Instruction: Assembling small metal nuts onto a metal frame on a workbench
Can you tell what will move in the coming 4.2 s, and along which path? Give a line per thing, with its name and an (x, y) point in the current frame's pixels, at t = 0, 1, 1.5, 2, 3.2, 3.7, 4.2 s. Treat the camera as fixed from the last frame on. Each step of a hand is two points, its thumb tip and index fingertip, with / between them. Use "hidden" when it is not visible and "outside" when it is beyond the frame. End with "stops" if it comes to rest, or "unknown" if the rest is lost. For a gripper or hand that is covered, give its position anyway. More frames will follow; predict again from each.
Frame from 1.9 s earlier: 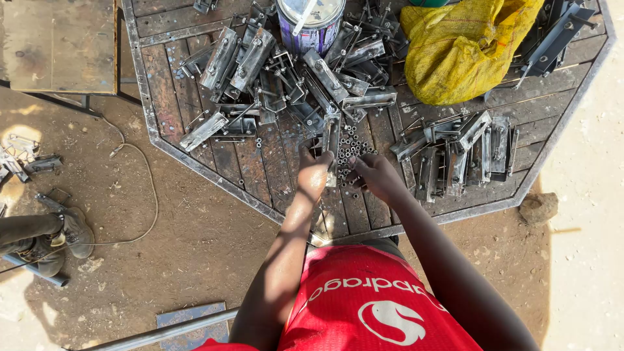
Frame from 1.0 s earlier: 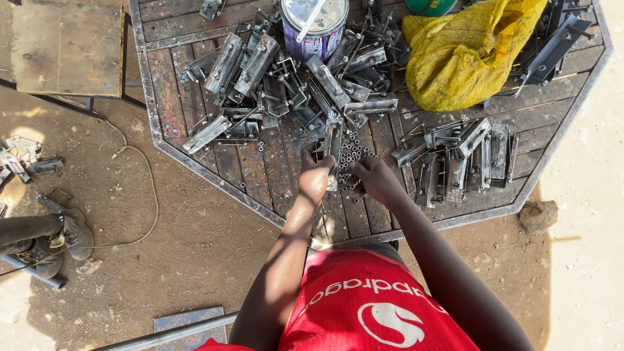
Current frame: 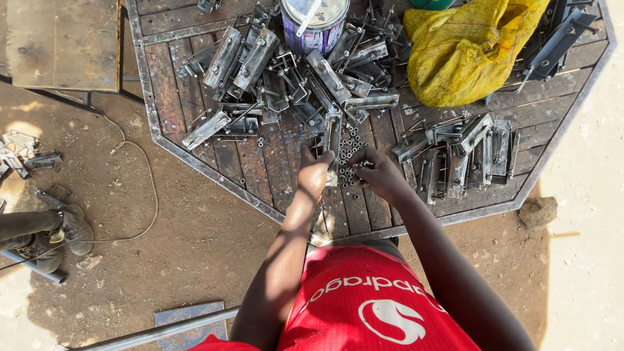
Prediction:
left hand: (332, 150)/(313, 136) (326, 152)/(313, 143) (332, 149)/(326, 137) (338, 136)/(331, 134) (319, 135)/(328, 139) stops
right hand: (356, 168)/(353, 163) (359, 170)/(356, 162) (353, 162)/(350, 163) (354, 169)/(347, 160) (345, 173)/(337, 162) (345, 176)/(336, 166) (347, 175)/(337, 170)

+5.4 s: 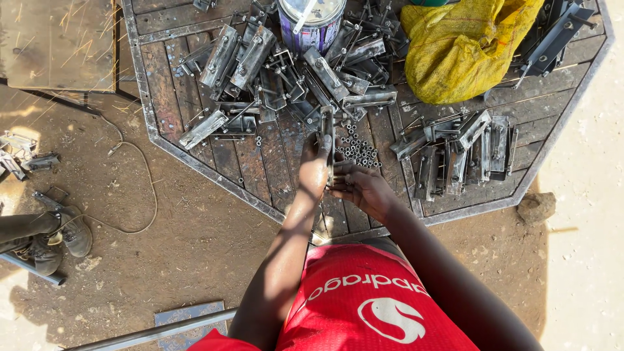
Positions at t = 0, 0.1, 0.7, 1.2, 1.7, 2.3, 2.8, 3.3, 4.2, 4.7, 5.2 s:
steel bracket with long bolts: (328, 147) (327, 146) (327, 148) (327, 148) (338, 155) (346, 161) (350, 160) (354, 160) (333, 161) (347, 161) (347, 158)
left hand: (327, 137)/(328, 134) (325, 134)/(325, 131) (331, 136)/(331, 134) (326, 136)/(325, 135) (338, 165)/(334, 158) (359, 149)/(342, 143) (370, 154)/(348, 145) (362, 148)/(340, 146) (347, 163)/(344, 160) (344, 163)/(348, 162) (339, 136)/(352, 142)
right hand: (345, 176)/(334, 169) (345, 178)/(334, 169) (347, 177)/(337, 169) (343, 175)/(341, 170) (373, 153)/(371, 146) (369, 150)/(368, 147) (377, 155)/(370, 146) (373, 141)/(369, 143) (341, 198)/(342, 178) (353, 149)/(370, 141) (353, 143)/(363, 139)

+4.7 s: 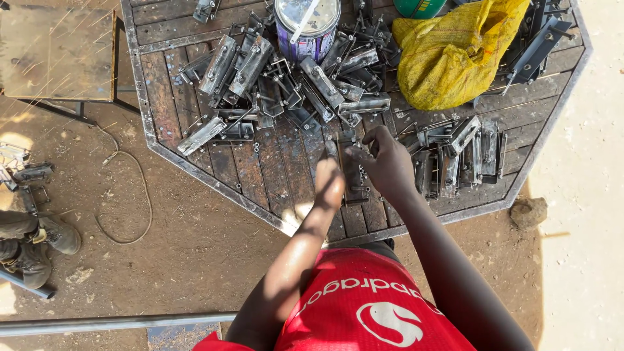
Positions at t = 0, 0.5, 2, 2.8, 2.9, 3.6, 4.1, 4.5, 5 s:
steel bracket with long bolts: (345, 164) (346, 160) (349, 166) (346, 153) (346, 151) (349, 154) (343, 151) stops
left hand: (342, 167)/(346, 167) (338, 139)/(350, 145) (342, 151)/(359, 158) (337, 150)/(351, 157) (348, 135)/(354, 146) (347, 130)/(359, 140) (341, 142)/(347, 150) (348, 141)/(355, 149) (367, 152)/(360, 152)
right hand: (352, 151)/(368, 144) (352, 145)/(361, 141) (368, 158)/(367, 145) (371, 173)/(362, 154) (377, 178)/(364, 166) (384, 174)/(371, 168) stops

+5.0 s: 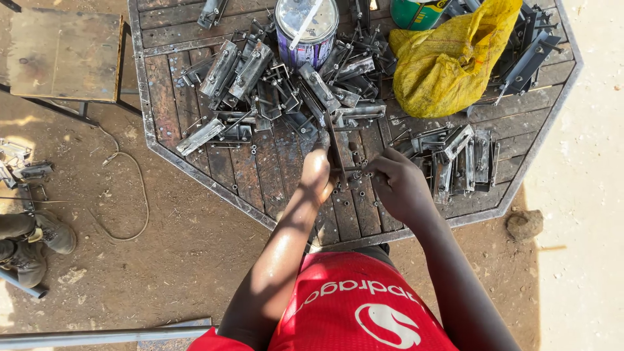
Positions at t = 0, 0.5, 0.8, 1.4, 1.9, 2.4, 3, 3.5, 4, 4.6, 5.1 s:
left hand: (360, 153)/(353, 153) (324, 151)/(334, 154) (325, 163)/(335, 164) (321, 141)/(325, 140) (321, 146)/(322, 146) (331, 149)/(332, 149) (331, 144)/(334, 141) (332, 153)/(332, 144) (324, 143)/(319, 140) (329, 152)/(331, 148) (323, 139)/(330, 138)
right hand: (375, 174)/(365, 169) (360, 180)/(351, 171) (351, 179)/(355, 158) (364, 173)/(371, 155) (359, 173)/(367, 163) (355, 170)/(365, 167) (361, 167)/(367, 166) (357, 167)/(364, 161) (367, 174)/(366, 164) (353, 160)/(356, 168) (372, 167)/(362, 145)

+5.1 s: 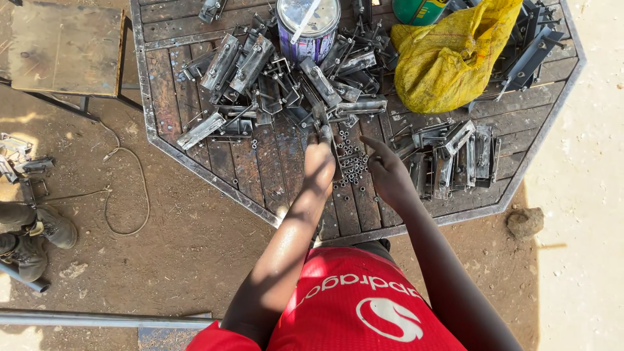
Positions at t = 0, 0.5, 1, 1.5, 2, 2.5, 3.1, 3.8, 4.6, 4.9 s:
steel bracket with long bolts: (329, 142) (333, 146) (339, 143) (340, 147) (337, 150) (341, 151) (355, 155) (396, 161) stops
left hand: (324, 135)/(331, 133) (327, 133)/(335, 133) (339, 134)/(337, 127) (335, 148)/(339, 134) (341, 151)/(338, 134) (340, 145)/(340, 137) (353, 138)/(357, 137) (406, 138)/(404, 135) (403, 136)/(402, 135) (409, 134)/(408, 133)
right hand: (373, 163)/(363, 140) (382, 165)/(367, 159) (371, 143)/(362, 154) (365, 160)/(354, 149) (365, 162)/(354, 152) (368, 166)/(359, 158) (387, 173)/(377, 163) (423, 161)/(421, 174) (435, 165)/(435, 170) (435, 155)/(427, 167)

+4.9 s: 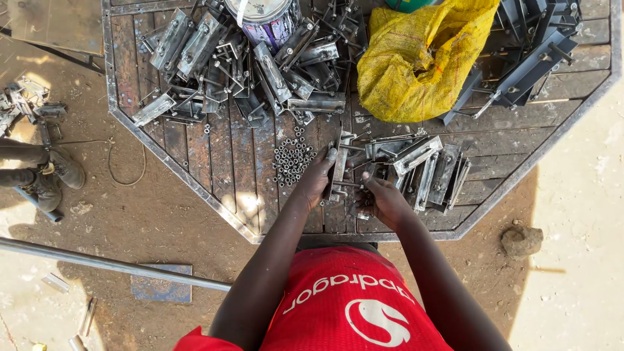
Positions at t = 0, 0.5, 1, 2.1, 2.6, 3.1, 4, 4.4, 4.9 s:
steel bracket with long bolts: (340, 166) (348, 168) (401, 158) (412, 172) stops
steel bracket with long bolts: (252, 107) (252, 107) (252, 107) (252, 107) (246, 101) (235, 152) (201, 146) (208, 154) (234, 162)
flat steel clamp plate: hidden hidden hidden hidden hidden hidden (226, 131) (221, 138) (246, 146)
left hand: (335, 150)/(340, 147) (342, 153)/(346, 147) (411, 152)/(396, 135) (291, 172)/(294, 172) (250, 103)/(245, 113) (240, 154)/(244, 148) (214, 122)/(228, 116) (200, 122)/(221, 127) (240, 145)/(252, 152)
right hand: (364, 175)/(355, 186) (376, 170)/(369, 176) (416, 163)/(409, 161) (289, 165)/(294, 163) (307, 172)/(312, 170) (268, 163)/(275, 164) (210, 137)/(197, 123) (223, 143)/(212, 129) (247, 148)/(247, 159)

